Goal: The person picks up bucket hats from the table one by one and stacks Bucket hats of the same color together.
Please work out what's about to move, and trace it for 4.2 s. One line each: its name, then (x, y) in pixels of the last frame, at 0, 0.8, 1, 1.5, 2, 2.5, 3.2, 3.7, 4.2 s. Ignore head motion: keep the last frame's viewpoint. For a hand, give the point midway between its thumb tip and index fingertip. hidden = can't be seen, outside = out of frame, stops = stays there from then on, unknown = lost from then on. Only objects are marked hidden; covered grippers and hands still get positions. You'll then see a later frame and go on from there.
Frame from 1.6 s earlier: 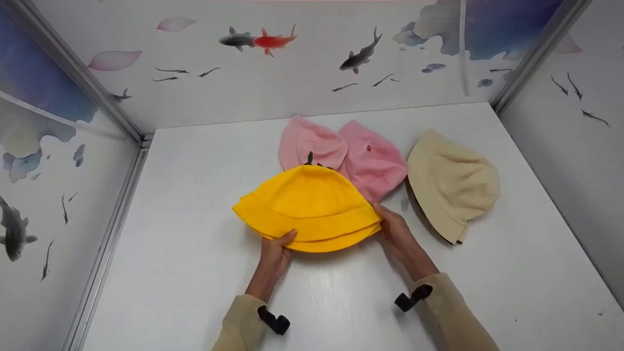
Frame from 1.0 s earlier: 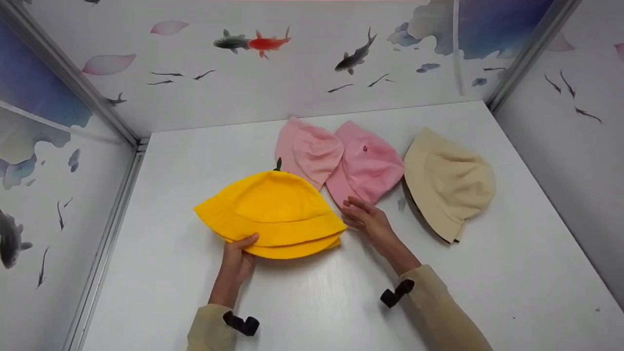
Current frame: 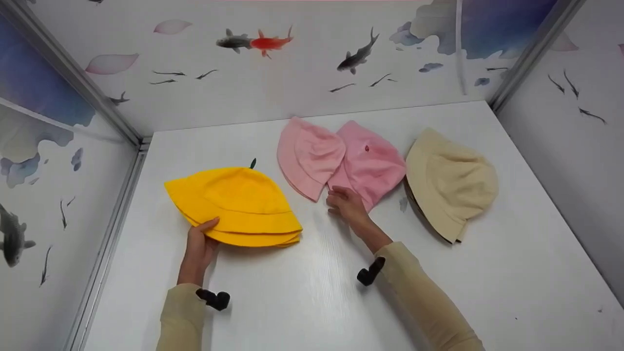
light pink bucket hat: (310, 156) (310, 156) (310, 156) (309, 155) (310, 158) (312, 160) (314, 161) (315, 164) (321, 178)
left hand: (223, 212) (213, 206) (214, 207) (212, 207) (213, 206) (229, 205) (266, 202) (295, 204) (303, 191)
right hand: (335, 193) (321, 188) (321, 186) (325, 187) (325, 190) (327, 184) (329, 175) (331, 170) (341, 173)

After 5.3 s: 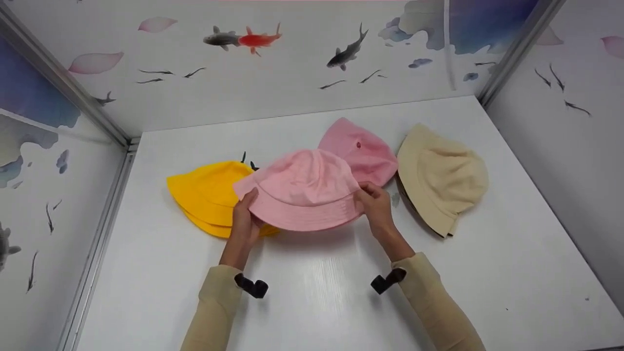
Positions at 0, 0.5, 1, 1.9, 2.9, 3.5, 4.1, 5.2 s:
light pink bucket hat: (302, 190) (298, 200) (294, 207) (293, 212) stops
pink bucket hat with strawberry emblem: (360, 153) (360, 153) (360, 153) (360, 153) (360, 153) (351, 165) (349, 167) (355, 168)
left hand: (264, 184) (262, 200) (259, 207) (257, 212) (257, 212) (258, 212) (258, 212) (246, 207)
right hand: (357, 190) (354, 199) (352, 207) (367, 202) (376, 191) (371, 196) (375, 178) (382, 167)

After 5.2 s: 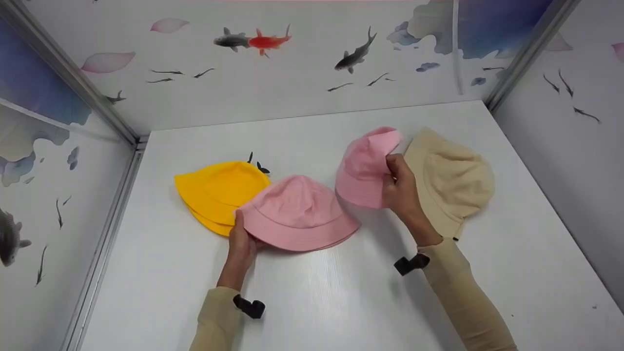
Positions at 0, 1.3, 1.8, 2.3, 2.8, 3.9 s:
light pink bucket hat: (297, 214) (253, 220) hidden hidden hidden hidden
pink bucket hat with strawberry emblem: (369, 170) (302, 195) (283, 211) (296, 209) (298, 212) (318, 211)
left hand: (252, 207) (249, 203) (241, 201) (256, 205) (259, 208) (273, 213)
right hand: (388, 170) (336, 192) (322, 206) (339, 200) (346, 203) (371, 201)

